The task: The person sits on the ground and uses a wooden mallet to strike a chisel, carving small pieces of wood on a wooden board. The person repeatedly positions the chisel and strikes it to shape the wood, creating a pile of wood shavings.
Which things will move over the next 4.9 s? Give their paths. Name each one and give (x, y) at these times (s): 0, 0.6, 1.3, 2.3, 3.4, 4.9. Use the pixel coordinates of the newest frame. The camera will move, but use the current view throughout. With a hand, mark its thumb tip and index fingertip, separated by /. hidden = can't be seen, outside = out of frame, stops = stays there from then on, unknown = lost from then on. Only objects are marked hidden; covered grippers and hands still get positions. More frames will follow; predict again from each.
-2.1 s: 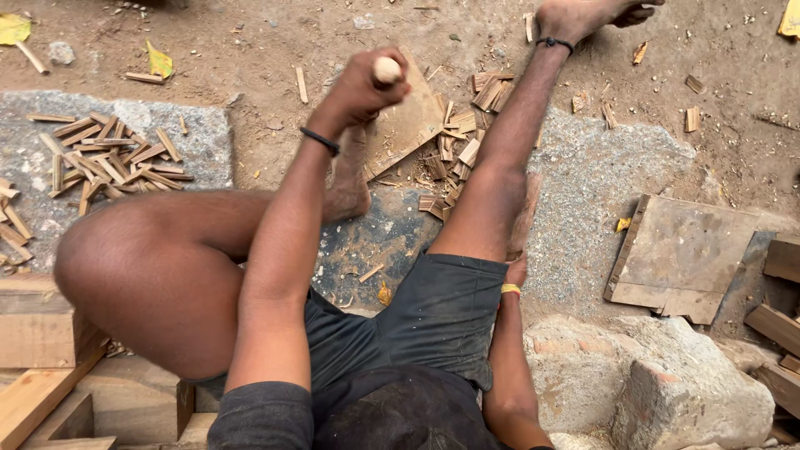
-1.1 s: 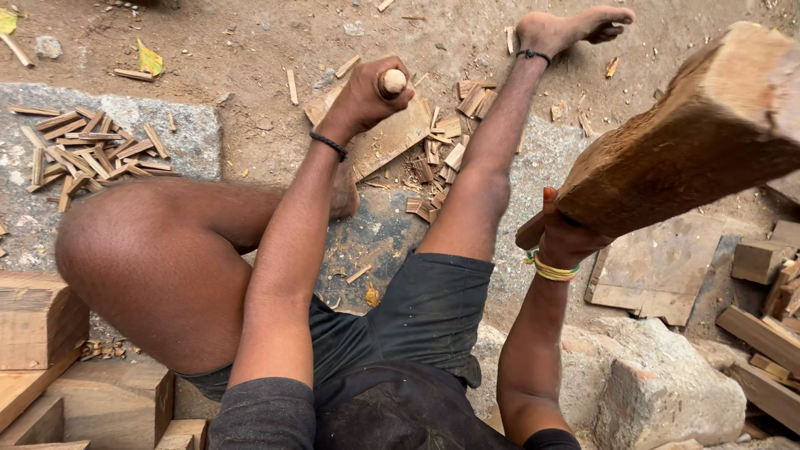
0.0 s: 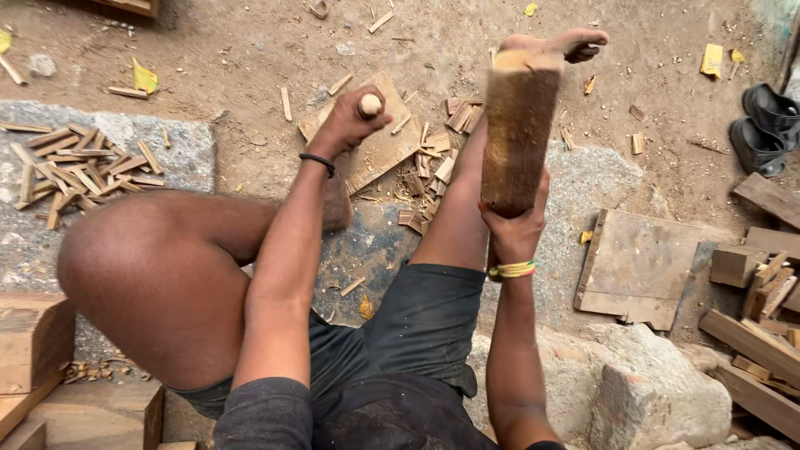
wooden mallet: (516, 156) (509, 190) (521, 160) (470, 154) (502, 174) (469, 139)
chisel with wooden handle: (369, 106) (380, 87) (364, 80) (372, 114) (340, 75) (329, 64)
left hand: (394, 119)/(380, 111) (408, 98)/(393, 90) (395, 91)/(381, 85) (399, 130)/(385, 123) (373, 89)/(358, 87) (365, 65)/(347, 66)
right hand: (480, 204)/(544, 167) (489, 217)/(499, 211) (485, 209)/(530, 180) (468, 207)/(519, 158) (477, 217)/(521, 182) (463, 162)/(488, 138)

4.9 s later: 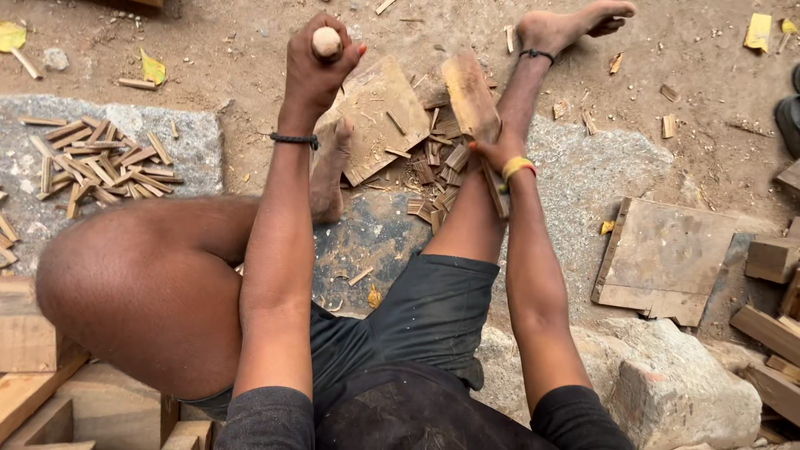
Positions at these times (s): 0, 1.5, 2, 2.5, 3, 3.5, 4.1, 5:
wooden mallet: (478, 120) (496, 96) stops
chisel with wooden handle: (326, 45) (312, 36) (319, 59) (314, 52) (312, 55) (308, 57) (305, 63) (302, 73)
left hand: (363, 45)/(345, 47) (341, 29)/(322, 32) (345, 50)/(328, 50) (341, 45)/(325, 46) (338, 48)/(319, 48) (335, 49)/(317, 52) (328, 56)/(312, 58) (323, 64)/(311, 68)
right hand: (472, 145)/(498, 119) (445, 112)/(441, 100) (434, 101)/(434, 96) (410, 99)/(412, 95) (354, 112)/(357, 131) (358, 104)/(353, 107) (350, 124)/(344, 113) (354, 128)/(347, 114)

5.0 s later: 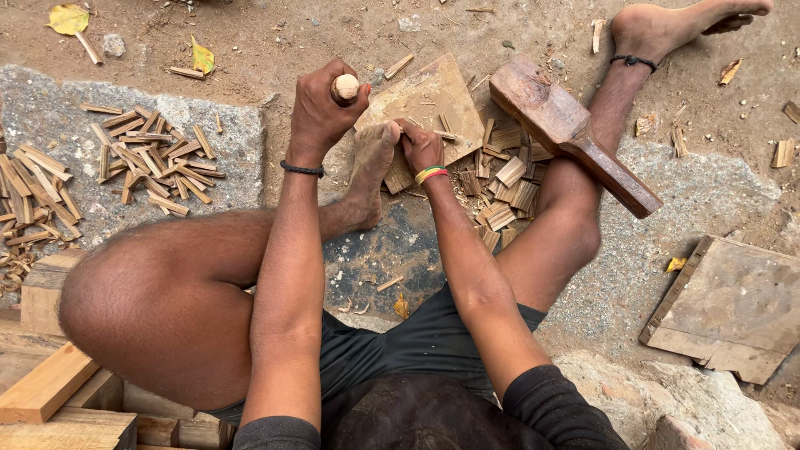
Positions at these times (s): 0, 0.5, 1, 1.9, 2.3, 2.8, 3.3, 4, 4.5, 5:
chisel with wooden handle: (345, 90) (394, 84) (421, 101) (390, 88) (377, 83) (401, 66) (292, 66) (72, 247) outside outside
bunch of thin split wood strips: (449, 134) (449, 134) (449, 134) (449, 134) (449, 134) (449, 134) (449, 134) (449, 134) (458, 133) (404, 118)
left hand: (369, 82)/(355, 85) (423, 78)/(403, 74) (453, 106)/(433, 98) (413, 100)/(404, 92) (410, 95)/(397, 90) (444, 64)/(423, 58) (425, 115)/(394, 102) (242, 225)/(179, 222) (66, 121)/outside (50, 66)/outside
right hand: (402, 134)/(396, 119) (424, 144)/(425, 135) (453, 141)/(450, 137) (334, 53)/(366, 52) (473, 76)/(454, 73) (503, 132)/(493, 130) (485, 110)/(491, 115) (435, 119)/(469, 82) (460, 137)/(470, 125) (401, 117)/(410, 105)

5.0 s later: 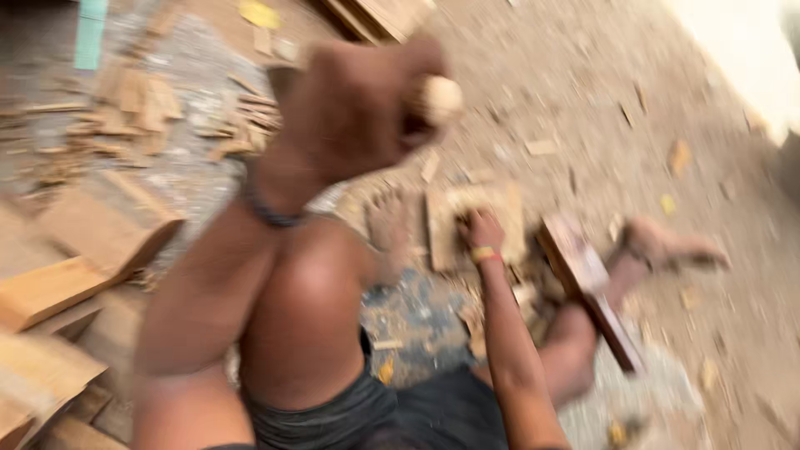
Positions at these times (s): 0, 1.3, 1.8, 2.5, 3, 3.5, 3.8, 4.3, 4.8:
wooden mallet: (585, 281) (585, 281) (585, 281) (585, 281) (585, 281) (585, 281) (585, 281) (608, 279) (610, 287)
chisel with wooden handle: (419, 103) (383, 78) (500, 120) (560, 198) (483, 158) (475, 137) (486, 140) (484, 139) (488, 133)
small flat wood block: hidden hidden hidden (546, 267) (516, 256) (516, 255) (515, 264) stops
left hand: (459, 110)/(429, 86) (411, 88)/(398, 87) (521, 137)/(516, 123) (588, 209)/(575, 182) (512, 166)/(489, 148) (506, 147)/(492, 120) (510, 158)/(494, 132) (508, 154)/(498, 126) (516, 149)/(505, 117)
right hand: (457, 221)/(466, 216) (523, 289)/(530, 289) (492, 276)/(502, 280) (499, 242)/(506, 234) (479, 235)/(484, 225) (487, 228)/(488, 216) (499, 235)/(502, 231) (582, 254)/(601, 248) (595, 271)/(633, 264)

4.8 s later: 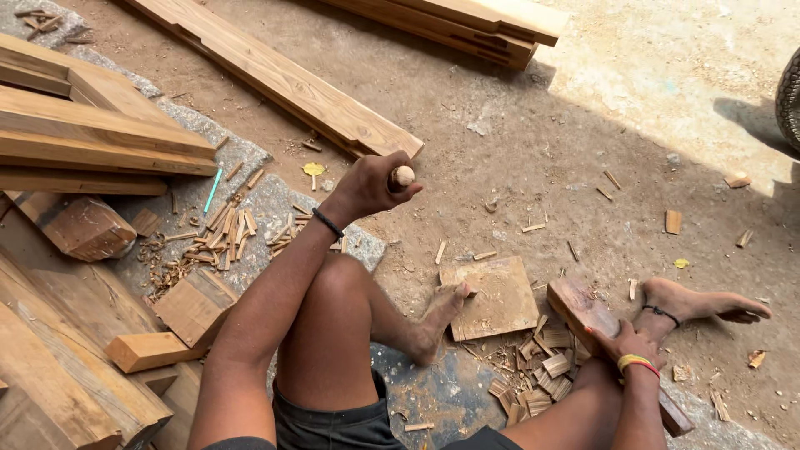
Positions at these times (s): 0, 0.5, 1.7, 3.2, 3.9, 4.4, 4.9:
wooden mallet: (608, 342) (599, 335) outside (585, 448) (612, 443) (767, 372) (530, 334)
chisel with wooden handle: (401, 179) (418, 190) (517, 259) (483, 248) (492, 270) (495, 271) (501, 273)
left hand: (421, 186)/(408, 168) (432, 201)/(421, 185) (537, 269)/(527, 257) (503, 254)/(493, 250) (507, 285)/(499, 274) (506, 291)/(500, 279) (501, 311)/(499, 308)
right hand: (583, 326)/(622, 317) (582, 349)/(621, 337) outside outside outside (623, 393)/(648, 400) (544, 376)/(575, 357)

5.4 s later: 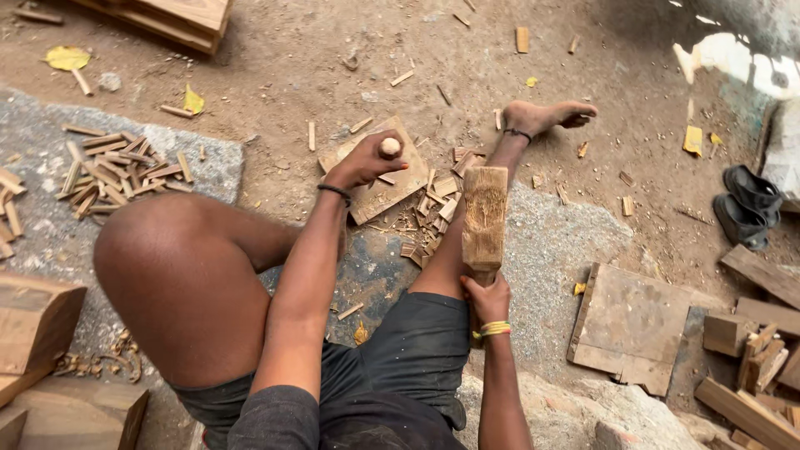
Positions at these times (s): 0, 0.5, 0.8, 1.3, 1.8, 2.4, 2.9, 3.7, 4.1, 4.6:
wooden mallet: (484, 238) (481, 231) (481, 219) (489, 213) (500, 187) (503, 146) (446, 163) stops
chisel with wooden handle: (390, 149) (388, 149) (386, 156) (365, 143) (380, 143) (372, 153) (370, 176) (345, 108) stops
thin split wood strip: (386, 180) (386, 180) (386, 180) (386, 180) (386, 180) (386, 180) (386, 180) (384, 161) hidden hidden
left hand: (407, 167)/(402, 154) (405, 166)/(398, 153) (401, 173)/(395, 160) (391, 146)/(378, 145) (400, 152)/(387, 147) (390, 164)/(379, 158) (388, 182)/(378, 175) (373, 103)/(359, 101) stops
right hand: (466, 277)/(479, 272) (460, 272)/(470, 272) (460, 261)/(470, 260) (468, 262)/(481, 256) (469, 249)/(490, 236) (474, 208)/(498, 191) (441, 219)/(470, 199) (376, 178)/(377, 164) (344, 185)/(339, 180) (351, 180)/(344, 173)

